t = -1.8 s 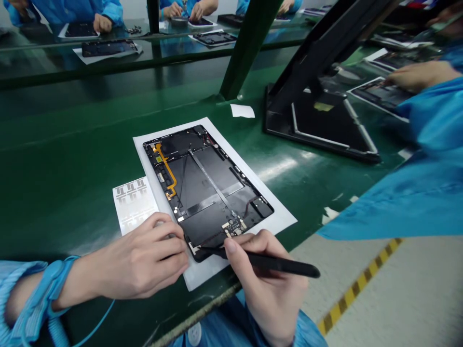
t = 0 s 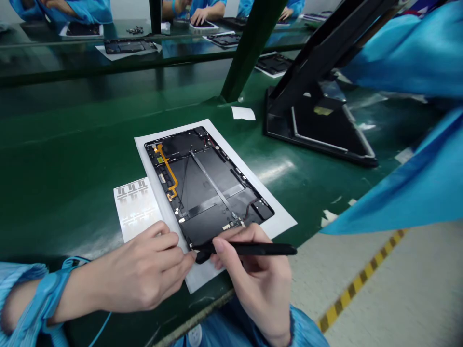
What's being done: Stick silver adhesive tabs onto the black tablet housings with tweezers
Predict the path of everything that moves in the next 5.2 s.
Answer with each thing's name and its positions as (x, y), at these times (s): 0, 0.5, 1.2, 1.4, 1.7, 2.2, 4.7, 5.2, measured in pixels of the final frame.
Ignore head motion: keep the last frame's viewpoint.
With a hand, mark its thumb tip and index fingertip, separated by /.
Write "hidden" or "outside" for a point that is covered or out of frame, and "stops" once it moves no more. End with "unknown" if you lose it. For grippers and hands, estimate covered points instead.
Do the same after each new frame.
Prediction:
black tweezers: (247, 249) (250, 249) (252, 255) (252, 258) (252, 255) (245, 240) hidden hidden
black tablet housing with white sheet: (208, 190) (208, 190) (208, 190) (208, 190) (208, 190) (208, 190) (208, 181) (120, 142)
left hand: (189, 265)/(196, 258) (182, 249)/(196, 246) (182, 248)/(197, 249) (182, 247)/(197, 248) (183, 248)/(198, 248) (182, 257)/(194, 257) (160, 120)/(160, 119) unknown

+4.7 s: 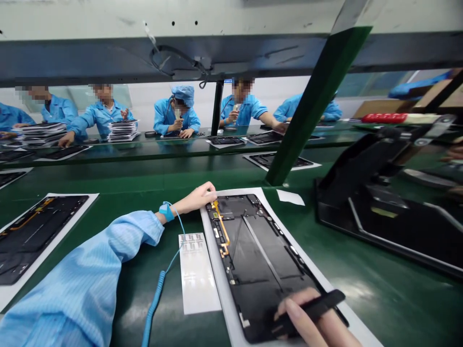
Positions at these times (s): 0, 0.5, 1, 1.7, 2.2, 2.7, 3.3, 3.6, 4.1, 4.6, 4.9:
black tweezers: hidden hidden (292, 306) (203, 215) (201, 215) (200, 216) (200, 215) (200, 216) (199, 215) (209, 177) hidden
black tablet housing with white sheet: (260, 258) (195, 206) (151, 172) (114, 172) stops
black tablet housing with white sheet: (279, 161) (279, 161) (279, 161) (279, 161) (279, 161) (279, 161) (279, 161) (279, 161) (279, 161) (279, 161) (235, 161)

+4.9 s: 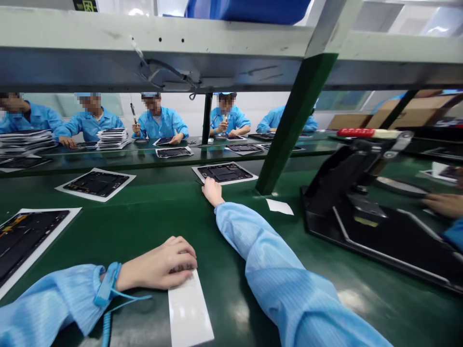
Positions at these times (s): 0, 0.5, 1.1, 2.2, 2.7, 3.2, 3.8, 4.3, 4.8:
black tweezers: hidden hidden hidden (279, 267) outside (282, 317) (213, 266) stops
black tablet housing with white sheet: (224, 173) (219, 173) (214, 173) (224, 230) (254, 272) (252, 275) (250, 280) stops
left hand: (190, 270)/(195, 270) (190, 270)/(195, 271) (191, 271)/(194, 270) (190, 271)/(194, 269) (191, 270)/(194, 268) (182, 307)/(195, 288) (188, 310)/(201, 266) (187, 329)/(204, 275) (197, 341)/(203, 274)
right hand: (201, 187)/(205, 182) (200, 186)/(203, 182) (191, 184)/(194, 179) (285, 270)/(269, 270) outside/(297, 327) unknown

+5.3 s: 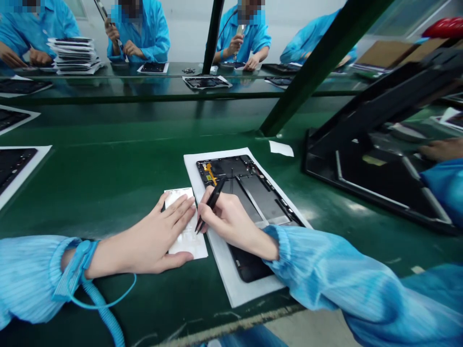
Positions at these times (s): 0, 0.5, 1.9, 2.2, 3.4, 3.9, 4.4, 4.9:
right hand: (199, 204)/(203, 216) (199, 204)/(204, 216) (195, 203)/(202, 209) (196, 203)/(202, 208) (196, 201)/(204, 208) (196, 201)/(202, 207) (197, 202)/(202, 207) (188, 200)/(204, 206)

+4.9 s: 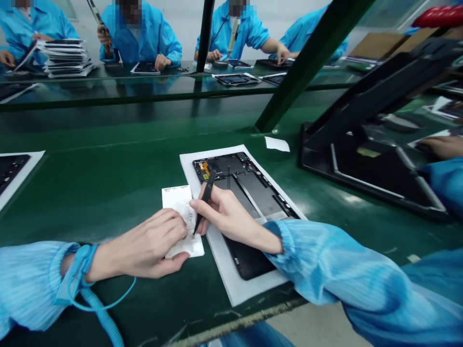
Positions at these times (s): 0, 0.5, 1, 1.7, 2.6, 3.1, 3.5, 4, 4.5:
black tweezers: (205, 202) (325, 275) (317, 304) (314, 306) (322, 302) (296, 287) (292, 283) (294, 287) (299, 292)
silver adhesive tab: (193, 237) (250, 266) (239, 275) (236, 274) (237, 274) (233, 274) (232, 272) (235, 274) (236, 274)
left hand: (185, 248)/(182, 247) (230, 288)/(236, 282) (224, 299)/(229, 290) (224, 290)/(228, 283) (221, 285)/(232, 280) (229, 291)/(235, 280) (226, 291)/(235, 281) (210, 268)/(235, 271) (215, 270)/(232, 270)
right hand: (183, 200)/(200, 206) (291, 259)/(293, 266) (270, 267)/(279, 289) (265, 269)/(273, 290) (270, 270)/(281, 286) (253, 263)/(261, 278) (251, 260)/(259, 278) (257, 263)/(264, 284) (255, 265)/(265, 287)

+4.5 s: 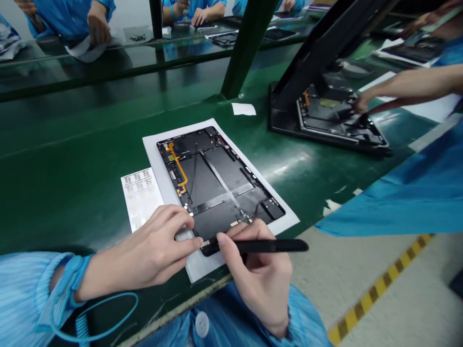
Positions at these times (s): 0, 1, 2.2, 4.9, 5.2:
black tweezers: (259, 246) (261, 241) (273, 228) (230, 176) (182, 120)
black tablet housing with white sheet: (218, 188) (218, 188) (218, 188) (24, 99) outside
left hand: (187, 246)/(203, 241) (191, 251)/(200, 250) (192, 245)/(205, 244) (86, 89)/(81, 77) (164, 207)/(174, 179)
right hand: (221, 232)/(229, 250) (223, 238)/(230, 244) (237, 224)/(239, 231) (210, 165)/(222, 190) (171, 120)/(183, 137)

